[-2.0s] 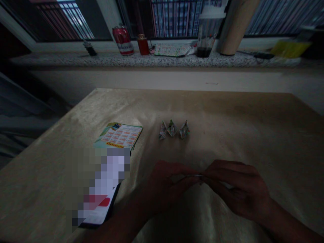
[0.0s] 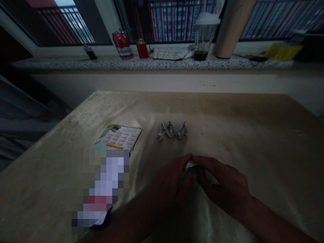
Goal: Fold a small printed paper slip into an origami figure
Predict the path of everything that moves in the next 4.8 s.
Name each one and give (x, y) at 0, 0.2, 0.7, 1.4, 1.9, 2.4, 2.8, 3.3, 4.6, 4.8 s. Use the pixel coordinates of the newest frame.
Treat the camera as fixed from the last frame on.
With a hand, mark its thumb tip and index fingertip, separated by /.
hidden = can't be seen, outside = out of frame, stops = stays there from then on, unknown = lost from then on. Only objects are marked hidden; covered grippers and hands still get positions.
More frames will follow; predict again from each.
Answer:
small folded printed paper boat: (191, 165) (201, 168) (203, 187) (199, 183) (196, 170) (196, 168) (195, 170) (194, 173) stops
left hand: (190, 177)/(193, 159) (193, 185)/(198, 160) (203, 196)/(196, 184) (196, 194)/(200, 183) (193, 181)/(195, 180) (195, 171)/(195, 173) (191, 171)/(189, 170) (196, 175)/(194, 175) (196, 171)/(194, 180) (198, 175)/(194, 182)
right hand: (201, 172)/(192, 162) (203, 166)/(197, 161) (197, 185)/(196, 157) (201, 185)/(196, 177) (198, 179)/(198, 176) (196, 174)/(199, 166) (192, 179)/(197, 189) (196, 178)/(194, 186) (199, 172)/(197, 182) (198, 176)/(201, 192)

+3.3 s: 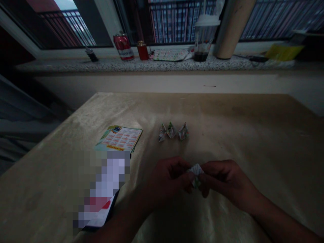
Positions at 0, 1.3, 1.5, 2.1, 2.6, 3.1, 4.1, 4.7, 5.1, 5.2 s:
small folded printed paper boat: (196, 174) (197, 173) (197, 175) (196, 181) (196, 178) (197, 171) (197, 178) (196, 171) stops
left hand: (198, 177)/(195, 176) (198, 173)/(196, 182) (200, 177)/(196, 184) (193, 173)/(192, 184) (198, 169)/(194, 180) (200, 172)/(198, 177) (201, 177)/(194, 186) (197, 173)/(195, 171) (195, 175)/(193, 168) (192, 173)/(194, 165)
right hand: (198, 179)/(196, 188) (201, 173)/(199, 183) (200, 178)/(203, 194) (196, 175)/(201, 194) (197, 173)/(203, 192) (199, 174)/(203, 191) (198, 177)/(203, 199) (200, 176)/(204, 190) (199, 180)/(197, 184) (200, 176)/(201, 187)

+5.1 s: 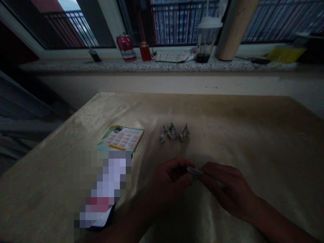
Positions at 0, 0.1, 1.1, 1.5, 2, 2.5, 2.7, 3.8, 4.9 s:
small folded printed paper boat: (195, 172) (196, 172) (200, 180) (196, 171) (196, 187) (197, 179) (197, 166) (196, 163) (204, 180)
left hand: (196, 176)/(194, 169) (193, 174)/(195, 166) (200, 174)/(196, 174) (191, 175)/(196, 175) (195, 175)/(197, 180) (192, 168)/(193, 173) (183, 160)/(184, 160) (189, 171)/(192, 161) (195, 184)/(200, 187)
right hand: (200, 181)/(198, 184) (202, 176)/(202, 188) (202, 180)/(202, 198) (200, 169)/(203, 174) (198, 181)/(197, 185) (200, 171)/(200, 178) (212, 162)/(209, 166) (202, 168)/(199, 162) (197, 183)/(198, 188)

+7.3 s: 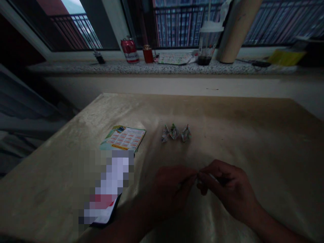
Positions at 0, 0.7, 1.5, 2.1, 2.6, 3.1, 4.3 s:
small folded printed paper boat: (198, 179) (197, 173) (198, 172) (204, 164) (202, 166) (195, 166) (193, 164)
left hand: (196, 179)/(201, 187) (196, 173)/(194, 179) (192, 168)/(198, 180) (193, 173)/(196, 166) (193, 172)/(197, 178) (196, 177)/(197, 171) (196, 174)/(198, 168)
right hand: (197, 177)/(200, 181) (201, 173)/(202, 178) (204, 171)/(200, 177) (206, 172)/(202, 158) (203, 172)/(196, 166) (201, 173)/(194, 158) (194, 180)/(188, 171)

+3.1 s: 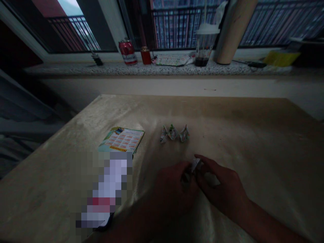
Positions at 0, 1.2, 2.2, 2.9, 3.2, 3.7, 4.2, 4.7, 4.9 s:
small folded printed paper boat: (194, 167) (192, 164) (184, 134) (185, 135) stops
printed calendar paper slip: (122, 140) (122, 140) (122, 140) (122, 140) (122, 140) (123, 142) (149, 139) (208, 174) (207, 174)
left hand: (195, 178)/(196, 172) (195, 174)/(197, 168) (182, 162)/(183, 159) (184, 165)/(185, 161) (190, 178)/(191, 174) (187, 194)/(185, 194) (189, 200)/(187, 197) (194, 181)/(196, 175) (187, 180)/(191, 175)
right hand: (200, 173)/(193, 158) (192, 180)/(187, 172) (185, 135)/(190, 140) unknown

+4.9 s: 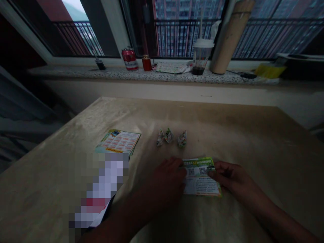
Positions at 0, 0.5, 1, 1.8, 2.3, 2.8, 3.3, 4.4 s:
printed calendar paper slip: (200, 177) (186, 175) (185, 178) (183, 178) (183, 178) (183, 178) (183, 178) (186, 179)
left hand: (181, 183)/(185, 178) (184, 186)/(192, 180) (170, 177)/(176, 168) (171, 177)/(176, 170) (171, 177)/(176, 169) (171, 176)/(176, 169) (177, 179)/(182, 174) (181, 183)/(184, 184)
right hand: (207, 172)/(207, 176) (193, 179)/(186, 175) (192, 185)/(184, 181) (190, 186)/(182, 182) (190, 186)/(181, 183) (190, 187)/(182, 184) (190, 187)/(179, 181) (204, 199)/(189, 182)

